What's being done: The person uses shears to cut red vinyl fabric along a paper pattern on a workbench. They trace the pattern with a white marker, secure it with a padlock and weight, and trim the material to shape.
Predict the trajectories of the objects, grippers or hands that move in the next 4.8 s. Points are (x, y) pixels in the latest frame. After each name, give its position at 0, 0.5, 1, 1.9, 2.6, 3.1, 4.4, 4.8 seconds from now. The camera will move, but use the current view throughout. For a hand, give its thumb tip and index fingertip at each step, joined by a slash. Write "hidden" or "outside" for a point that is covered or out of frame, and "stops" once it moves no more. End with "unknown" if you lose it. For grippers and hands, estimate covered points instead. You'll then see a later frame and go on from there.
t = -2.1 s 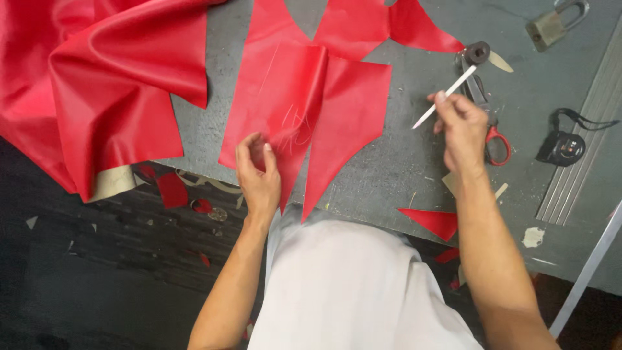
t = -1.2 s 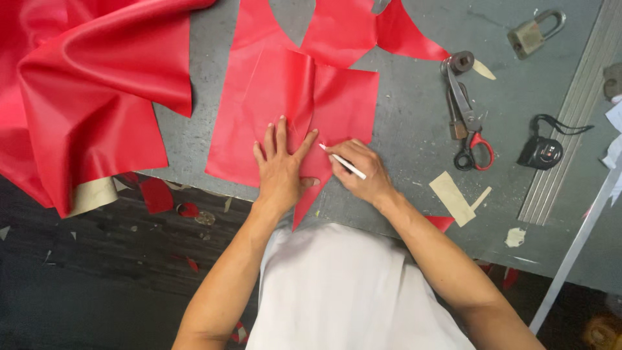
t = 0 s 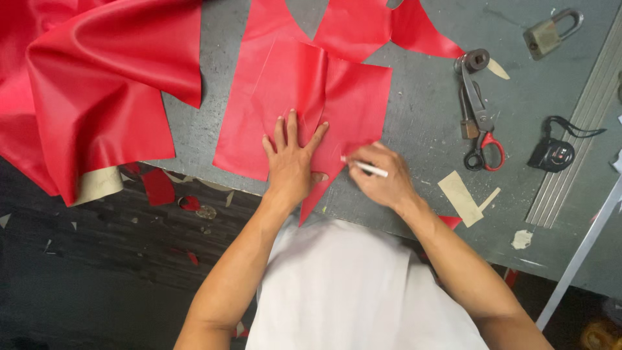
white marker pen: (365, 166) (383, 145) (352, 151) (390, 157) (463, 222) (430, 259) (404, 253) (420, 248)
marked red vinyl panel with beige backing: (292, 89) (292, 89) (292, 89) (292, 89) (315, 96) (391, 118) (391, 141) (393, 153)
pointed red vinyl panel: (354, 112) (354, 112) (354, 112) (354, 112) (354, 112) (354, 112) (349, 167) (342, 182)
beige rectangular scrap: (460, 198) (460, 198) (460, 198) (460, 198) (475, 219) hidden hidden hidden
small red triangular scrap: (451, 222) (451, 222) (451, 222) (451, 222) (440, 234) (399, 236) hidden hidden
left hand: (325, 180)/(325, 122) (325, 176)/(327, 119) (326, 160)/(334, 102) (328, 155)/(336, 98) (305, 115)/(300, 61) (364, 129)/(357, 66) (380, 134)/(374, 104) (378, 138)/(378, 117)
right hand: (352, 164)/(348, 159) (370, 144)/(370, 136) (344, 141)/(343, 132) (381, 156)/(380, 146) (446, 214)/(465, 199) (417, 246)/(431, 234) (390, 240)/(401, 227) (403, 237)/(413, 224)

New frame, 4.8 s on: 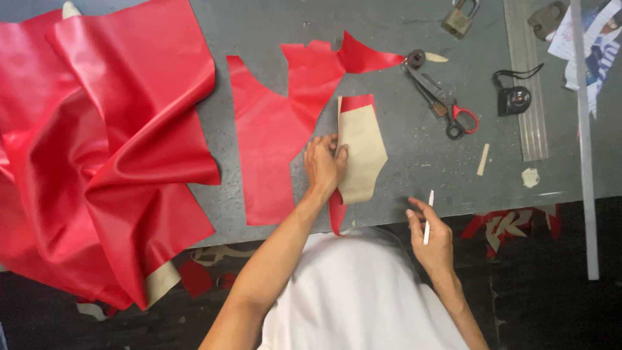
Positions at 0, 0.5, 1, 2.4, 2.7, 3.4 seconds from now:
white marker pen: (429, 217) (483, 226) (546, 298) hidden hidden (570, 52)
marked red vinyl panel with beige backing: (361, 154) (443, 178) (516, 253) hidden hidden hidden
pointed red vinyl panel: (339, 199) (464, 122) (541, 221) hidden hidden hidden
irregular red vinyl remnant: (273, 124) (273, 124) (273, 124) (273, 124) (265, 141) (265, 135)
left hand: (344, 149)/(334, 134) (426, 168)/(424, 164) (429, 193)/(433, 190) (314, 127)/(283, 112) (309, 134)/(286, 118) (309, 173)/(283, 164)
right hand: (409, 215)/(411, 200) (456, 211)/(454, 191) (524, 265)/(527, 260) unknown

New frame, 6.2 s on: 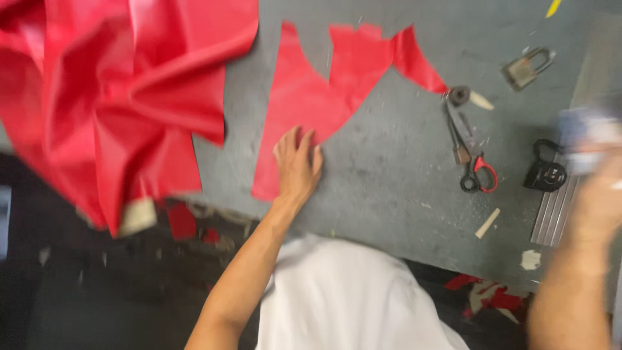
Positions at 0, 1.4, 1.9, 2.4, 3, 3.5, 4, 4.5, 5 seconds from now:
white marker pen: hidden (343, 133) (306, 162) (303, 161) (303, 164) (306, 166) stops
irregular red vinyl remnant: (306, 102) (346, 109) stops
printed paper pattern: (588, 136) (298, 120) (313, 121) stops
left hand: (318, 150)/(310, 131) (272, 143)/(278, 123) (288, 139)/(300, 122) (288, 135)/(298, 121) (294, 124)/(304, 107) (284, 122)/(303, 106) (278, 124)/(305, 106) (297, 127)/(305, 107) (299, 137)/(306, 109)
right hand: (585, 150)/(603, 141) (321, 132)/(328, 117) (284, 169)/(292, 146) (282, 169)/(290, 145) (283, 171)/(290, 149) (282, 174)/(293, 148) (281, 176)/(292, 149) (281, 179)/(292, 152) (281, 182)/(292, 152)

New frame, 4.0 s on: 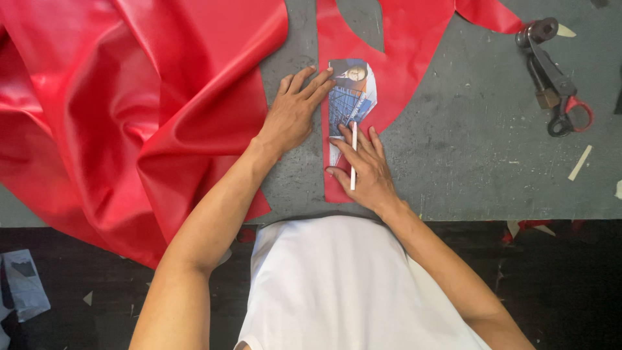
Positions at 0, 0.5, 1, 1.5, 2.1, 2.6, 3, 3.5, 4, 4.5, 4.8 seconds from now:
left hand: (305, 112)/(331, 82) (328, 110)/(332, 83) (333, 120)/(332, 85) (334, 123)/(333, 83) (335, 123)/(332, 82) (332, 139)/(338, 86) (330, 151)/(341, 83) (332, 157)/(342, 82) (333, 156)/(344, 82) (331, 161)/(343, 84) (330, 161)/(343, 84)
right hand: (328, 173)/(332, 140) (328, 176)/(332, 143) (328, 179)/(333, 143) (329, 180)/(333, 143) (330, 179)/(334, 141) (331, 179)/(334, 141) (333, 177)/(341, 148) stops

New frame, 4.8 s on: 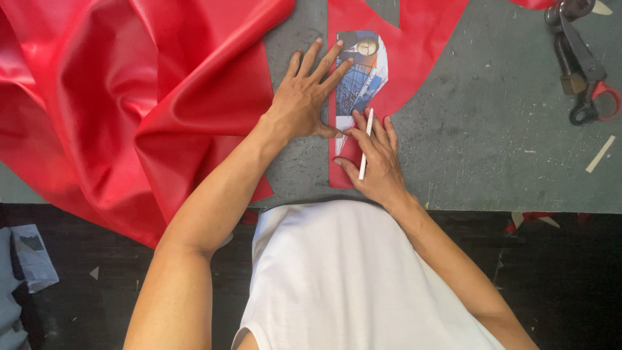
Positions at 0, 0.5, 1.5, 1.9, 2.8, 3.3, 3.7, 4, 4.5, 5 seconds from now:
white marker pen: (366, 144) (366, 141) outside outside (385, 33) (382, 36) (421, 32) (401, 39) (402, 27) (430, 17)
round dark metal weight: (576, 7) (576, 7) outside outside (363, 46) (360, 49) (372, 34) stops
right hand: (336, 163)/(348, 132) (335, 162)/(346, 130) (560, 10)/outside outside (360, 70)/(363, 28) (361, 70)/(365, 29) (409, 30)/(395, 20) (389, 50)/(382, 38) (388, 43)/(384, 31) (414, 36)/(417, 13)

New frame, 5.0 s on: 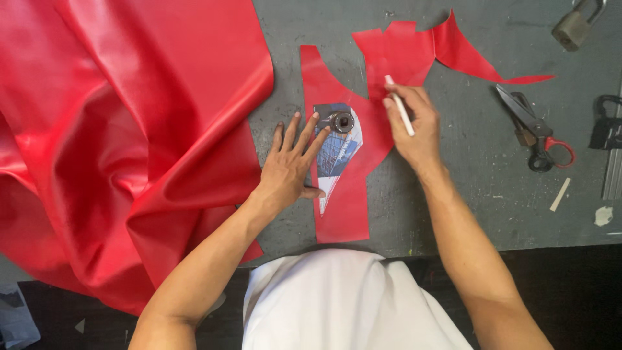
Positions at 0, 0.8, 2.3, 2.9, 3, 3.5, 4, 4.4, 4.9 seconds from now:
white marker pen: (399, 105) (470, 131) (470, 131) (470, 131) hidden hidden hidden hidden hidden
shears with red and black handles: (536, 129) (525, 103) (530, 155) (348, 271) (337, 278) (319, 252) (319, 250) (319, 250) (321, 259)
left hand: (319, 202)/(327, 128) (321, 182)/(330, 172) (322, 195)/(338, 160) (329, 190)/(343, 153) (328, 191)/(341, 154) (323, 191)/(336, 157) stops
right hand: (388, 106)/(390, 88) (523, 141)/(535, 118) (520, 185)/(544, 151) (336, 312)/(331, 298) (324, 320)/(319, 305) (285, 285)/(294, 270) (284, 285)/(293, 272) (285, 285)/(293, 274) (289, 295)/(301, 281)

